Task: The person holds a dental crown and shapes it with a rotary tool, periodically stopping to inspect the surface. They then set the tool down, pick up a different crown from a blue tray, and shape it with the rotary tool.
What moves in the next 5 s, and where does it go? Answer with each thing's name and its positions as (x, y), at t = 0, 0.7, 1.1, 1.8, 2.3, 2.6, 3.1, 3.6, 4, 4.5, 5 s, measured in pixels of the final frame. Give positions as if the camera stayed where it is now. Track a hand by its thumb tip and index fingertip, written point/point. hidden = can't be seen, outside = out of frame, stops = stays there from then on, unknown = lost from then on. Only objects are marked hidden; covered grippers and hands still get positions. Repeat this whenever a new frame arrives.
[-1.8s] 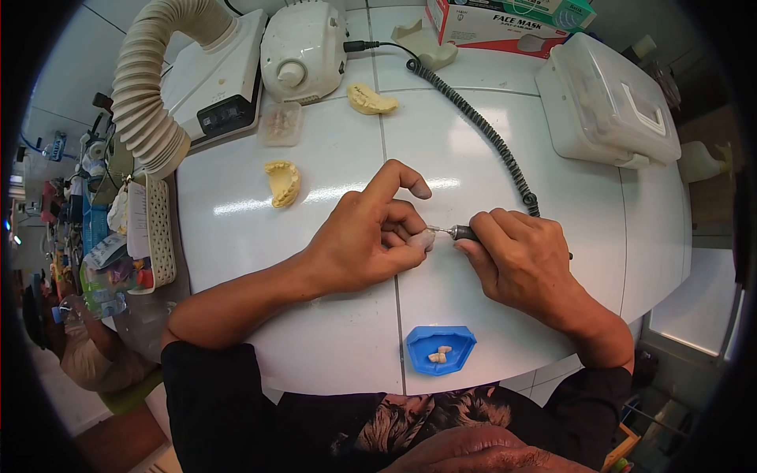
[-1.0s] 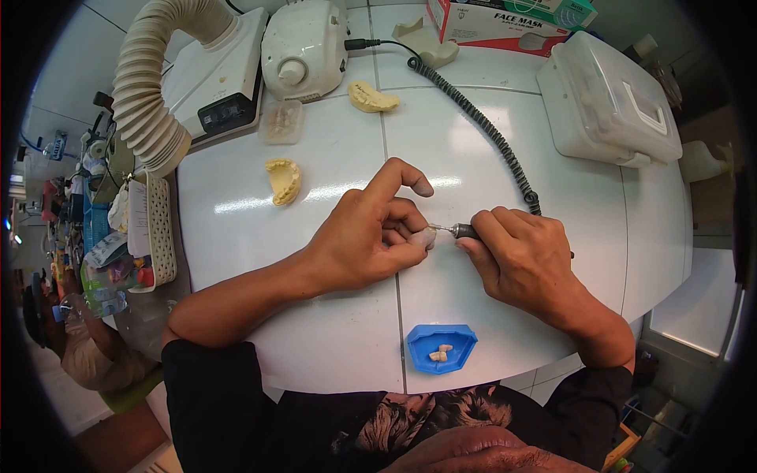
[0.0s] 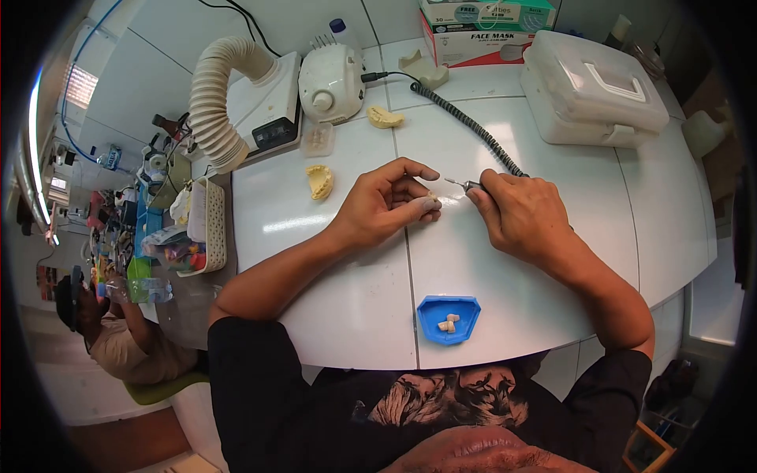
black rotary handpiece: (475, 188) (485, 184) (488, 189) (491, 194) (486, 198) (480, 207) (480, 207) (479, 207) (475, 212) stops
small ivory dental crown: (434, 201) hidden hidden (417, 169) (424, 180) (431, 195) (436, 197) (435, 201) (436, 210) stops
left hand: (427, 206)/(434, 181) (411, 189)/(412, 179) (413, 199)/(418, 191) (415, 178)/(417, 162) (424, 188)/(426, 176) (429, 203)/(430, 191) (432, 207)/(432, 192) (432, 213)/(436, 196) (434, 223)/(430, 207) (435, 222)/(432, 205) (442, 225)/(432, 211)
right hand: (473, 193)/(494, 198) (480, 187)/(499, 198) (480, 192)/(500, 197) (485, 197)/(503, 202) (481, 207)/(500, 205) (476, 215)/(495, 212) (476, 215)/(496, 213) (476, 216)/(494, 213) (470, 222)/(492, 220) stops

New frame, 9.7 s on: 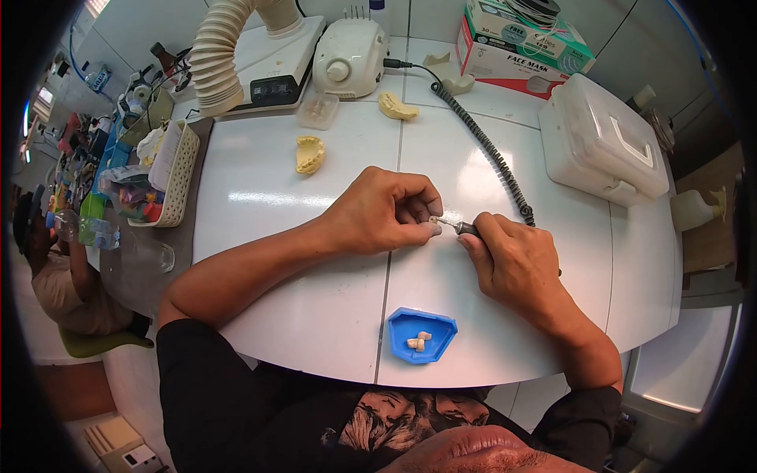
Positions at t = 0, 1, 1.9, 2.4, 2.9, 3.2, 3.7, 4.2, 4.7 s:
black rotary handpiece: (471, 229) hidden (470, 230) (469, 230) (470, 229) (473, 227) (501, 201) (505, 207) (523, 213)
small ivory dental crown: (434, 220) (433, 220) (434, 220) (433, 220) (433, 219) (432, 218) (425, 184) (426, 188) (426, 191)
left hand: (436, 234)/(433, 219) (436, 237)/(431, 221) (436, 237)/(431, 221) (435, 236)/(431, 220) (436, 236)/(430, 220) (435, 232)/(430, 218) (428, 199)/(426, 181) (427, 205)/(426, 186) (428, 206)/(426, 191)

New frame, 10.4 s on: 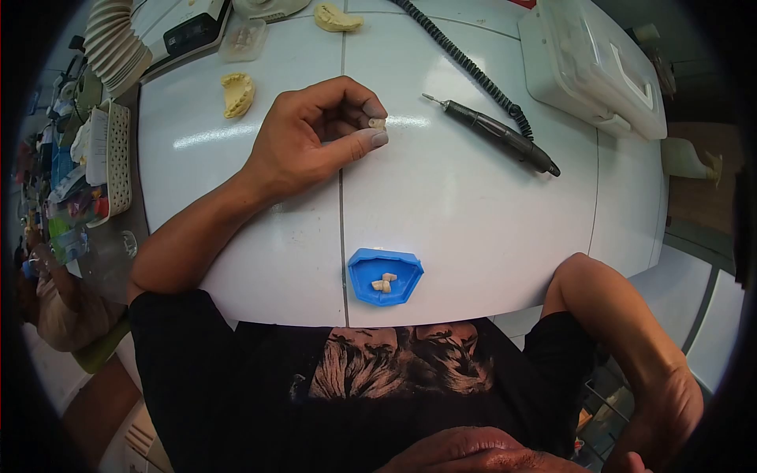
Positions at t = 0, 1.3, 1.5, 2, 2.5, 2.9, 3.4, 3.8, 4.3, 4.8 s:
black rotary handpiece: (500, 134) (500, 134) (500, 134) (500, 134) (474, 123) (429, 147) (423, 149) (421, 149) (423, 147) (427, 144)

